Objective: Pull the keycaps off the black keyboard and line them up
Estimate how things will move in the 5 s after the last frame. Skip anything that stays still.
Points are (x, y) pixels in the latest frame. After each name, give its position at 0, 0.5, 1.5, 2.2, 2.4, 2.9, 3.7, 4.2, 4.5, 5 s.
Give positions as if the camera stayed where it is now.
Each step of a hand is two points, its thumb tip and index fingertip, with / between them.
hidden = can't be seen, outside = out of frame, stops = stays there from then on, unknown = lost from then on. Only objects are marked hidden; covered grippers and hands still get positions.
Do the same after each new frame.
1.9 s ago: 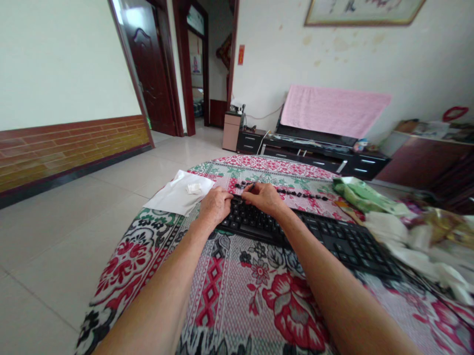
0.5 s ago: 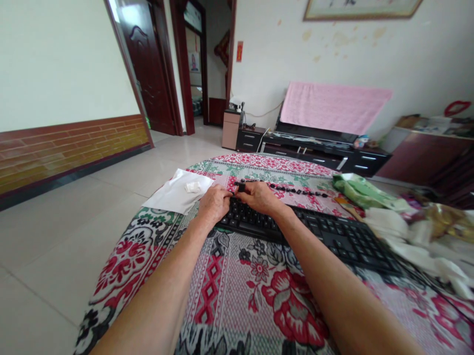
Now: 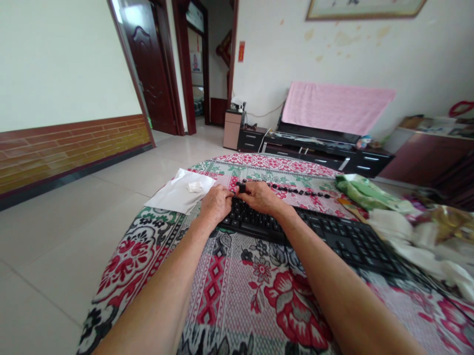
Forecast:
small black-handled prying tool: (242, 187) (248, 186) (246, 187) (241, 186) (245, 185) (245, 185) (247, 183) (244, 183) (250, 175) (266, 175)
left hand: (230, 196)/(235, 197) (229, 197)/(235, 197) (230, 196)/(235, 197) (230, 196)/(234, 197) (229, 196)/(234, 196) (230, 196)/(235, 197) (234, 197)/(237, 196) (241, 205)/(240, 198) stops
right hand: (239, 193)/(244, 200) (243, 193)/(240, 195) (242, 193)/(240, 198) (240, 193)/(240, 198) (242, 192)/(238, 195) (241, 193)/(239, 196) (242, 188)/(243, 197) (239, 187)/(242, 196) (240, 180)/(242, 190) (257, 176)/(254, 182)

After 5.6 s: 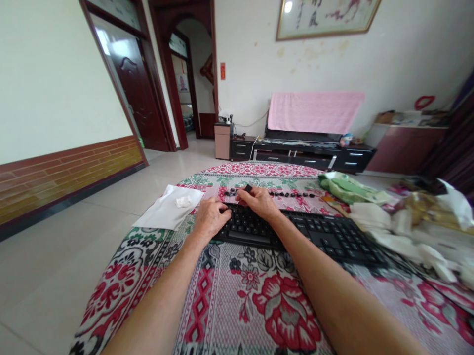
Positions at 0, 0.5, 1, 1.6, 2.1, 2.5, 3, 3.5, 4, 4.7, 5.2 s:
small black-handled prying tool: (248, 188) (267, 182) (271, 182) (270, 182) (268, 182) (251, 189) (241, 195) (239, 195) (244, 190) (253, 179) (252, 179)
black keycap: hidden (227, 201) (241, 191) (242, 191) (241, 191) hidden hidden hidden hidden hidden hidden
black keycap: hidden hidden hidden hidden hidden hidden hidden hidden (236, 200) (247, 189) (246, 189)
left hand: (228, 209)/(229, 210) (226, 203)/(229, 199) (238, 193)/(239, 193) (238, 191)/(239, 194) (237, 192)/(237, 194) (232, 198)/(234, 200) (234, 199)/(233, 204) (234, 198)/(231, 205) (232, 199)/(234, 203) stops
right hand: (238, 191)/(237, 198) (257, 179)/(253, 186) (263, 179)/(257, 186) (261, 180)/(256, 186) (261, 180)/(256, 186) (242, 191)/(240, 199) (235, 202)/(234, 207) (232, 202)/(234, 208) (235, 195)/(236, 203) (248, 182)/(246, 188) (245, 181)/(244, 183)

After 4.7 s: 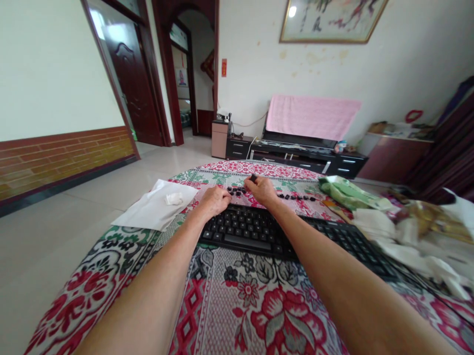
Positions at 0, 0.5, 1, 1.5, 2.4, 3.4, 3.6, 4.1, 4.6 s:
small black-handled prying tool: (253, 177) (251, 177) (253, 176) (245, 193) (242, 195) (247, 194) (256, 186) (257, 179) (258, 177)
black keycap: hidden hidden hidden hidden hidden hidden (244, 198) (250, 189) (250, 188)
right hand: (247, 181)/(245, 187) (244, 179)/(242, 182) (244, 179)/(243, 186) (237, 199)/(236, 204) (236, 203)/(235, 209) (239, 198)/(238, 203) (248, 187)/(245, 193) (250, 182)/(249, 188) (251, 180)/(249, 184)

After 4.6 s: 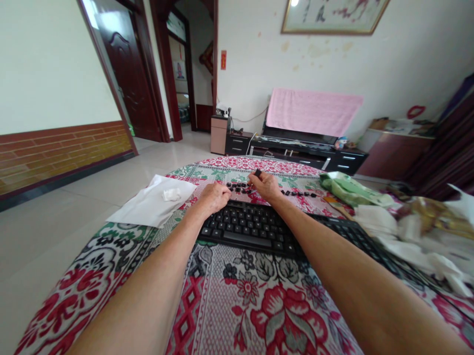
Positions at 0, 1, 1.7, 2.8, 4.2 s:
small black-handled prying tool: (258, 174) (253, 192) (252, 194) (264, 175) (263, 189)
left hand: (227, 194)/(231, 196) (229, 194)/(231, 196) (229, 194)/(232, 196) (228, 194)/(231, 196) (242, 203)/(245, 202)
right hand: (251, 176)/(249, 180) (246, 198)/(243, 204) (245, 200)/(242, 206) (257, 177)/(255, 181) (255, 195)/(253, 201)

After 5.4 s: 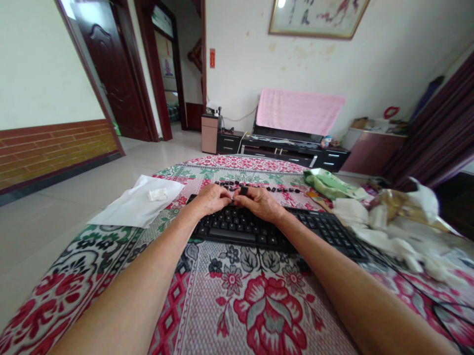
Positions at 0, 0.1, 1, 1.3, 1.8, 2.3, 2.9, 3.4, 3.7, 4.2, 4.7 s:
small black-handled prying tool: (244, 190) (243, 190) (248, 188) (263, 176) (255, 173) (259, 178) (251, 192) (266, 179) (267, 172) (264, 177) (268, 175)
black keycap: hidden hidden hidden hidden hidden hidden hidden (252, 188) (258, 181) (256, 187) (259, 186)
right hand: (238, 198)/(233, 200) (237, 198)/(232, 200) (240, 192)/(239, 198) (253, 177)/(251, 180) (249, 175)/(248, 179) (250, 182)/(247, 187) (244, 200)/(240, 203) (257, 180)/(254, 184) (259, 174)/(258, 177) (257, 181)/(255, 182) (258, 177)/(257, 179)

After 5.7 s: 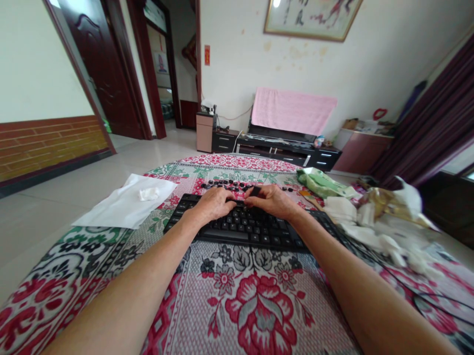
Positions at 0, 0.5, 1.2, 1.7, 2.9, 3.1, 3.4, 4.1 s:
small black-handled prying tool: (256, 191) (256, 193) (256, 192) (261, 185) (265, 177) stops
black keycap: hidden hidden hidden (250, 195) (258, 185) stops
right hand: (247, 201)/(245, 203) (248, 202)/(246, 204) (247, 200)/(247, 203) (253, 191)/(252, 193) (258, 181)/(257, 180) stops

